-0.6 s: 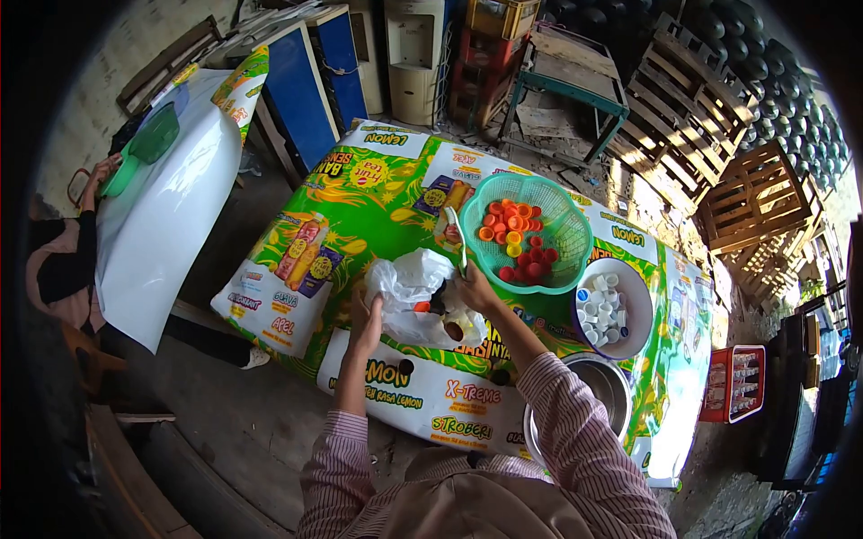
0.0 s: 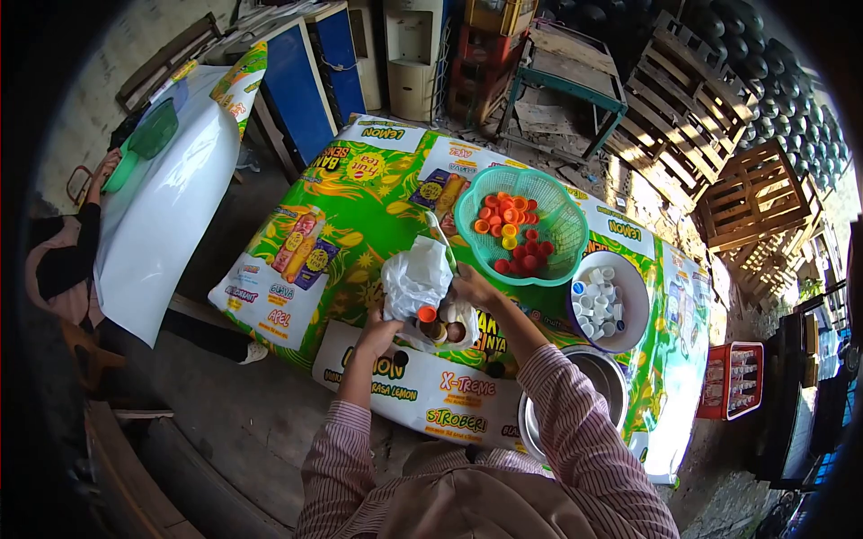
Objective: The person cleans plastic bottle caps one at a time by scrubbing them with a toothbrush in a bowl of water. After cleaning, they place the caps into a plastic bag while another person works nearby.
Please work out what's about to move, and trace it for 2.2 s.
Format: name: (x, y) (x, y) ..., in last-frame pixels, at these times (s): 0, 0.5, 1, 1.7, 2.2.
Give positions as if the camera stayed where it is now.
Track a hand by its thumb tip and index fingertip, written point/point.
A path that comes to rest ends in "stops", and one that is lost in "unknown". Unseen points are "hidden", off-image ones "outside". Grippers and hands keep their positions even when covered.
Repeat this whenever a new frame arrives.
white plastic bag: (419, 287) (424, 295) (417, 287) (427, 274) (421, 252)
white toothbrush: (444, 241) (433, 250) (429, 252) (450, 231) (463, 209)
left hand: (403, 324)/(401, 302) (405, 306)/(396, 272) (388, 287)/(392, 277) (406, 288)/(412, 280) (392, 267)/(407, 263)
right hand: (441, 286)/(436, 277) (451, 289)/(446, 272) (447, 297)/(447, 271) (456, 283)/(456, 252) (455, 262)/(461, 248)

